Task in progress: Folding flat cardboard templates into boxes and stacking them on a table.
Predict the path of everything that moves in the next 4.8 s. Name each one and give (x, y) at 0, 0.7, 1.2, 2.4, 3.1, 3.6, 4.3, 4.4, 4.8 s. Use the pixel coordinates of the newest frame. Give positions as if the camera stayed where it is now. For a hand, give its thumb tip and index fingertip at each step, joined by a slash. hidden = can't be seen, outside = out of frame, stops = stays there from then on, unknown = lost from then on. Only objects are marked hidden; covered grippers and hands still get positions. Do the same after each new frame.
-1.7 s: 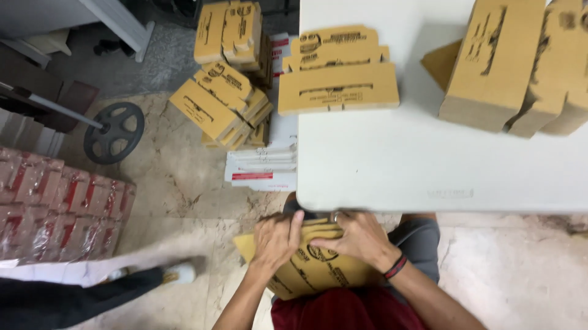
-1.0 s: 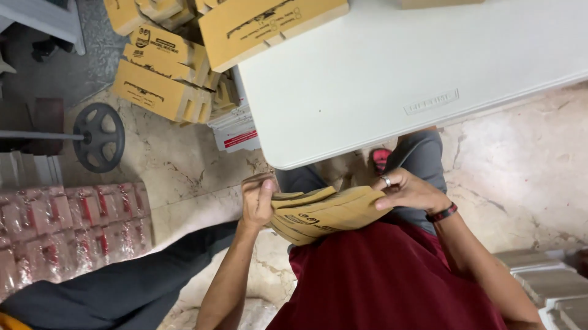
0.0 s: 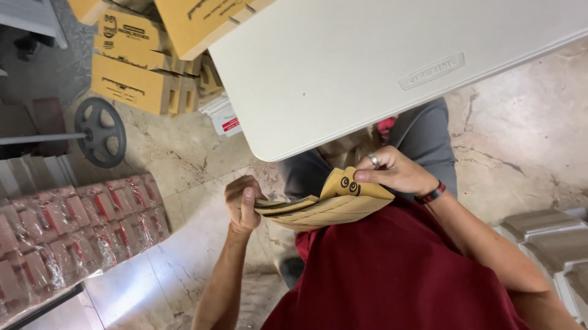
bunch of flat brown cardboard templates: (323, 204) (284, 256) (294, 275) (297, 222) (296, 225) (295, 231) stops
left hand: (247, 189)/(260, 207) (217, 258)/(246, 261) (222, 279)/(250, 276) (219, 218)/(238, 230) (217, 225)/(237, 234) stops
right hand: (355, 177)/(352, 181) (327, 230)/(316, 219) (327, 251)/(315, 252) (317, 214)/(309, 202) (320, 216)/(308, 202) (317, 223)/(292, 212) (323, 225)/(301, 212) (320, 224)/(298, 212) (317, 222)/(292, 220)

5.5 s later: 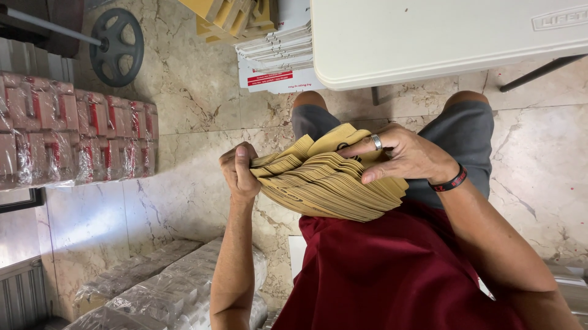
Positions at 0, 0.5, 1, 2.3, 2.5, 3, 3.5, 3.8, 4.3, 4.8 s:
right hand: (364, 181)/(341, 153) (365, 161)/(341, 152) (365, 193)/(339, 151) (367, 192)/(344, 157) (359, 187)/(344, 156) (357, 166)/(341, 145) (365, 199)/(347, 159) (359, 193)/(346, 158) (356, 171)/(345, 153) (354, 202)/(343, 157)

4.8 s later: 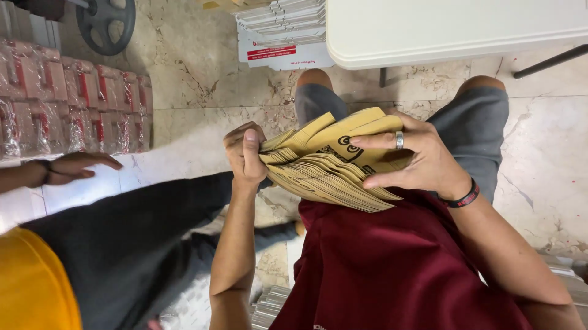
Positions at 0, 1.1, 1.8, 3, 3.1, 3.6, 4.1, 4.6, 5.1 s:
left hand: (248, 130)/(260, 155) (253, 131)/(259, 155) (253, 132)/(260, 155) (257, 132)/(266, 153) stops
right hand: (362, 192)/(354, 144) (370, 169)/(349, 134) (360, 187)/(348, 134) (364, 146)/(337, 143) (365, 151)/(335, 141) (353, 194)/(337, 142) (350, 162)/(342, 136) (348, 200)/(333, 145) (350, 154)/(338, 137)

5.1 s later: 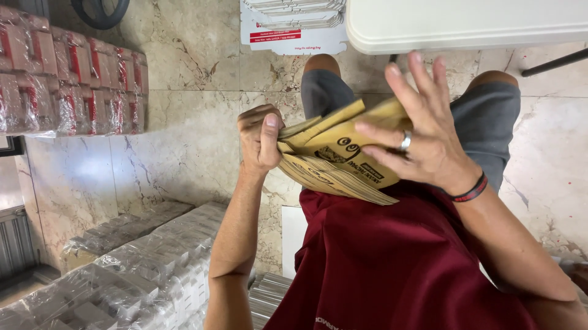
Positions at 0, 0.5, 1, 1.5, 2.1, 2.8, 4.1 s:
left hand: (272, 114)/(277, 138) (276, 113)/(276, 141) (276, 112)/(276, 139) (279, 110)/(279, 139) (281, 110)/(278, 138) (283, 110)/(280, 138) (292, 109)/(290, 125)
right hand: (362, 143)/(354, 123) (357, 188)/(346, 134) (360, 167)/(350, 129) (354, 193)/(342, 135) (354, 178)/(343, 136) (346, 189)/(339, 139) (354, 158)/(367, 159)

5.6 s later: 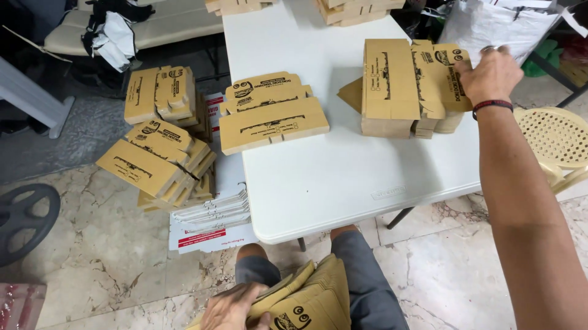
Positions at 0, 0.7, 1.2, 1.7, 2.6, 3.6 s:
bunch of flat brown cardboard templates: (299, 304) outside (339, 309) (339, 300) (299, 195) (291, 198)
left hand: (266, 310)/(265, 292) (198, 286)/(192, 282) outside/(300, 301) outside/(283, 306) (270, 217)/(236, 205) (378, 119)/(357, 83)
right hand: (459, 57)/(481, 53) outside/(322, 306) (339, 298)/(338, 286) (338, 290)/(345, 273) (320, 169)/(350, 172) (451, 69)/(464, 74)

